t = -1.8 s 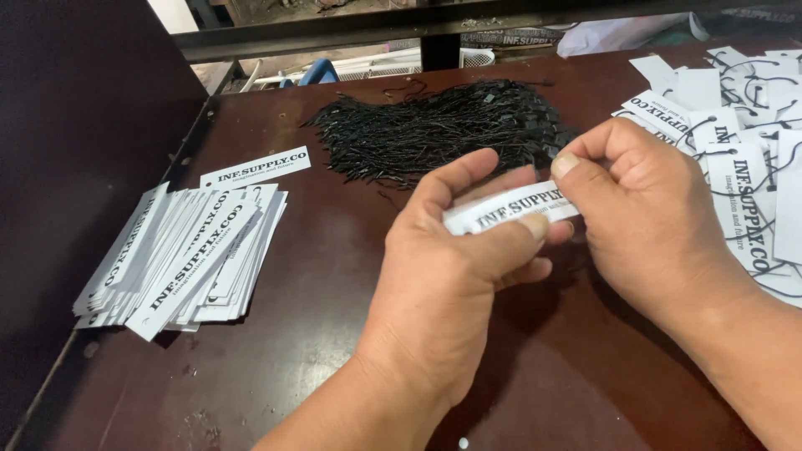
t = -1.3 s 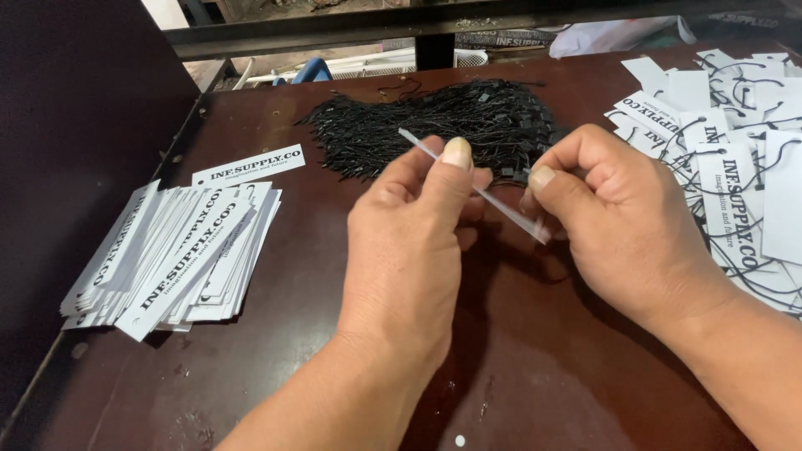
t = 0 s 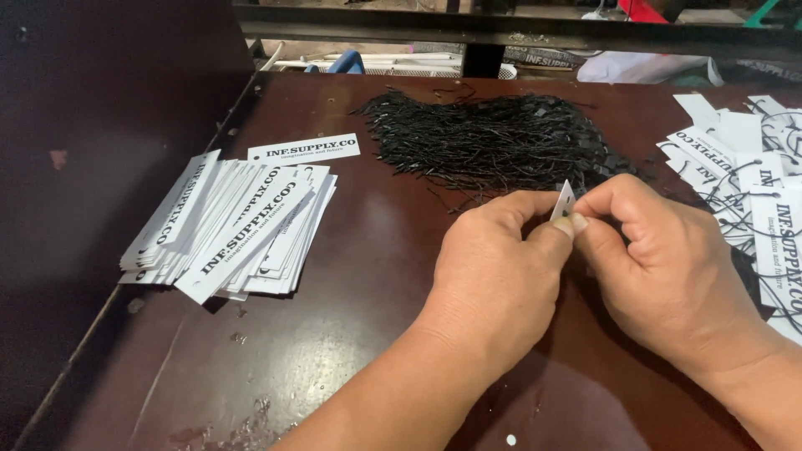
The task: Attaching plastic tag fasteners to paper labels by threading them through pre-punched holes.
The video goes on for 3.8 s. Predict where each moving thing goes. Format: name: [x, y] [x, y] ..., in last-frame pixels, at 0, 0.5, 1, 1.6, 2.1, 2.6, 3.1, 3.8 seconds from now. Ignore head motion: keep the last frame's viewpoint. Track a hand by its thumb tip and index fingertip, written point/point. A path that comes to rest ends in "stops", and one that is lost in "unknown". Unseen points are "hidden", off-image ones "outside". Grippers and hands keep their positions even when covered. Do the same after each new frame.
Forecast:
white printed paper label: [563, 213] [573, 272] [582, 291] [571, 306] [595, 310] [607, 291] [638, 232] [673, 196]
black string tag fastener: [568, 213] hidden hidden hidden hidden [570, 208] [578, 173] [655, 173]
left hand: [569, 221]/[581, 214] [580, 215]/[588, 225] [588, 211]/[585, 230] [574, 215]/[567, 233] [573, 218]/[554, 237] [558, 210]/[544, 230] [501, 163]/[515, 188] [429, 172]/[436, 195]
right hand: [586, 222]/[584, 224] [593, 223]/[589, 245] [591, 221]/[594, 258] [583, 234]/[575, 255] [588, 231]/[576, 245] [587, 257]/[568, 230] [645, 205]/[651, 168] [673, 213]/[688, 168]

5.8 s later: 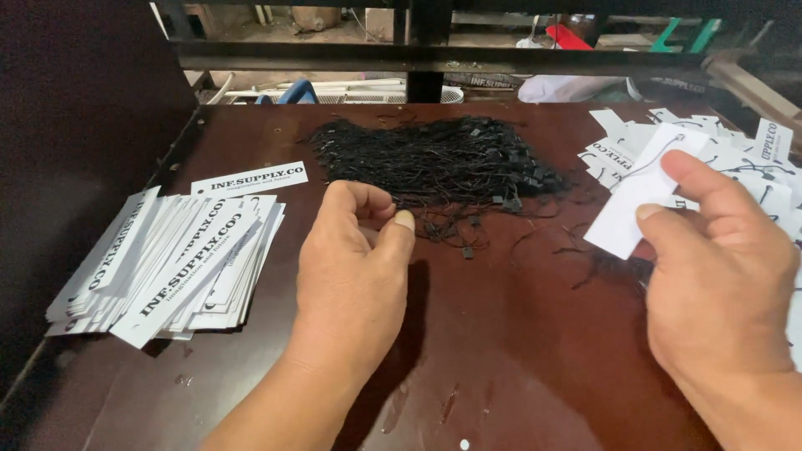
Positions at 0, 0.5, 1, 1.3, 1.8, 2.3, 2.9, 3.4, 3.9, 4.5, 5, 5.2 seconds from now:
white printed paper label: [644, 190] hidden hidden hidden hidden hidden [761, 212] [761, 212] [761, 212] [761, 212] [761, 212] hidden
black string tag fastener: hidden hidden hidden hidden [463, 245] [455, 242] [468, 234] [468, 237] [495, 230] [495, 223] [543, 211] [559, 211]
left hand: [400, 218]/[394, 218] [404, 220]/[399, 221] [403, 220]/[401, 224] [406, 222]/[404, 227] [408, 222]/[407, 229] [411, 223]/[410, 230] [423, 235]/[423, 246] [424, 238]/[423, 248] [486, 257]/[494, 215] [467, 216]/[474, 224] [410, 171]/[415, 177] [387, 191]/[396, 197]

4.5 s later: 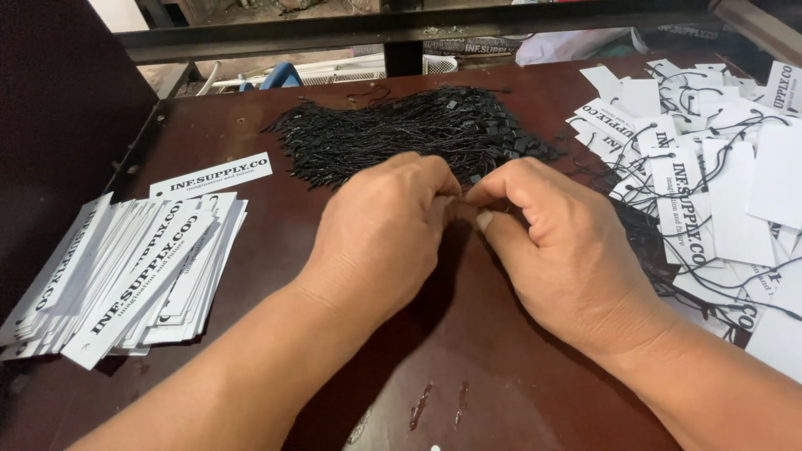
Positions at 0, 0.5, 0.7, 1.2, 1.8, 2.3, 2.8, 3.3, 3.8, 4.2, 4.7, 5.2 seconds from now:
white printed paper label: [133, 288] [133, 288] [133, 288] [133, 288] [133, 288] [133, 288] [133, 288] [134, 286] [136, 284] [117, 269] [407, 268] [409, 295]
black string tag fastener: [466, 205] [519, 188] [539, 186] [487, 230] [490, 226] [479, 234] [467, 262] [477, 260] [475, 261] [474, 261] [453, 222] [442, 239]
left hand: [437, 199]/[447, 207] [374, 154]/[381, 161] [349, 178]/[360, 184] [395, 188]/[407, 182] [469, 221]/[480, 183] [454, 227]/[472, 194] [424, 236]/[426, 209] [180, 230]/[136, 247] [160, 208]/[151, 233] [135, 178]/[136, 228] [380, 199]/[388, 203] [396, 216]/[394, 198]
right hand: [492, 216]/[474, 212] [572, 174]/[553, 161] [605, 154]/[597, 140] [571, 189]/[543, 172] [496, 241]/[479, 213] [482, 245]/[481, 237] [477, 240]/[487, 248] [493, 227]/[496, 243] [493, 229]/[496, 245] [493, 229]/[495, 245] [468, 227]/[469, 231] [456, 244]/[457, 250]

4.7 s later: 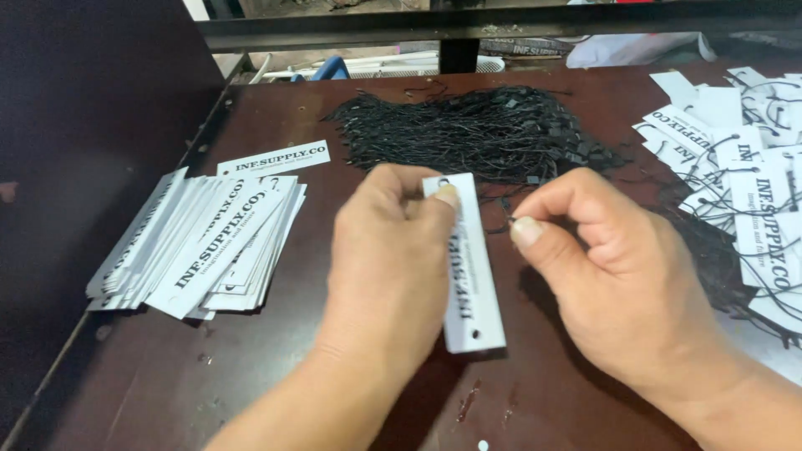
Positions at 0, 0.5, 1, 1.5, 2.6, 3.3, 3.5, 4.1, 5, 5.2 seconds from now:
white printed paper label: [466, 263] [468, 289] [498, 271] [510, 282] [520, 271] [505, 280] [503, 278] [503, 266] [452, 204] [462, 202]
black string tag fastener: [513, 222] [499, 238] [513, 241] [533, 212] [542, 205] hidden hidden hidden hidden [525, 220]
left hand: [442, 193]/[449, 198] [458, 211]/[455, 193] [489, 237]/[487, 174] [515, 247]/[517, 221] [527, 241]/[550, 207] [507, 252]/[558, 227] [503, 251]/[558, 225] [496, 239]/[532, 216] [437, 191]/[424, 203] [445, 185]/[439, 193]
right hand: [528, 229]/[527, 232] [514, 244]/[513, 251] [527, 234]/[529, 243] [549, 212]/[553, 223] [553, 212]/[555, 225] [551, 218]/[551, 234] [546, 225]/[544, 238] [542, 221]/[545, 236] [529, 231]/[526, 246] [537, 223]/[533, 234]

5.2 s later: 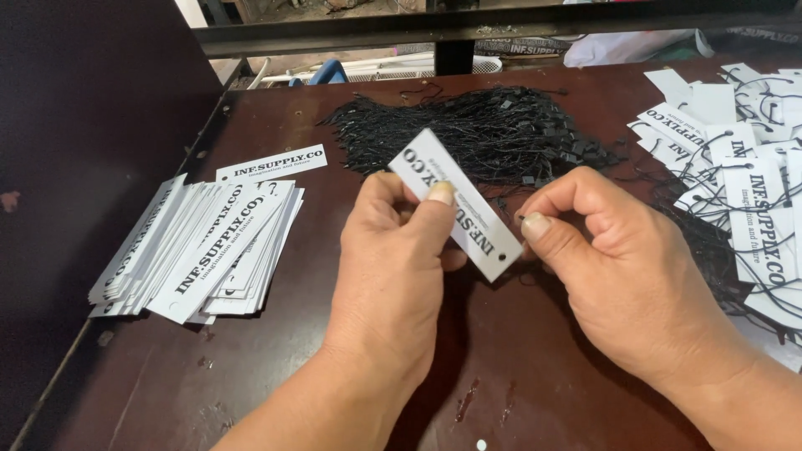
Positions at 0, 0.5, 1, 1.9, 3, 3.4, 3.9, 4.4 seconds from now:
white printed paper label: [456, 204] [481, 181] [477, 284] [508, 266] [547, 255] [551, 235] [560, 223] [557, 214]
black string tag fastener: [521, 220] hidden hidden hidden [513, 196] [507, 190] [497, 187] [485, 187]
left hand: [441, 187]/[435, 195] [468, 177]/[440, 198] [514, 211]/[551, 244] [531, 229]/[548, 206] [483, 192]/[488, 212] [448, 203]/[455, 220] [428, 199]/[420, 210] [410, 195]/[401, 205]
right hand: [533, 223]/[529, 234] [558, 190]/[556, 207] [540, 218]/[542, 222] [549, 213]/[553, 228] [543, 224]/[523, 203] [559, 207]/[557, 184] [569, 226]/[563, 197] [574, 226]/[550, 184]

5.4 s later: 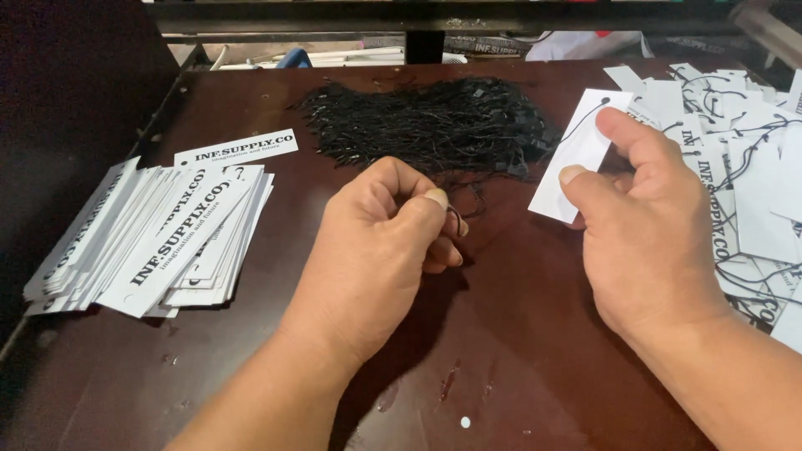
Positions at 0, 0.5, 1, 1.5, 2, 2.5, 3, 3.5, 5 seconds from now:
white printed paper label: [576, 157] [582, 156] [582, 157] [602, 135] [785, 140] [733, 174] [733, 174] [733, 174] hidden
black string tag fastener: [533, 175] [532, 189] [527, 195] [585, 135] [750, 113] hidden hidden hidden hidden
left hand: [437, 203]/[441, 221] [455, 222]/[462, 222] [447, 222]/[454, 221] [443, 224]/[453, 220] [446, 223]/[456, 222] [446, 225]/[456, 226] [447, 229]/[455, 231] [453, 228]/[460, 233] [460, 229]/[466, 236]
right hand: [576, 176]/[603, 121] [575, 173]/[600, 120] [572, 177]/[597, 122] [607, 159]/[640, 98] [767, 170]/outside [724, 151]/[744, 100] [560, 173]/[540, 155] [541, 187]/[533, 186] [487, 208]/[473, 182]

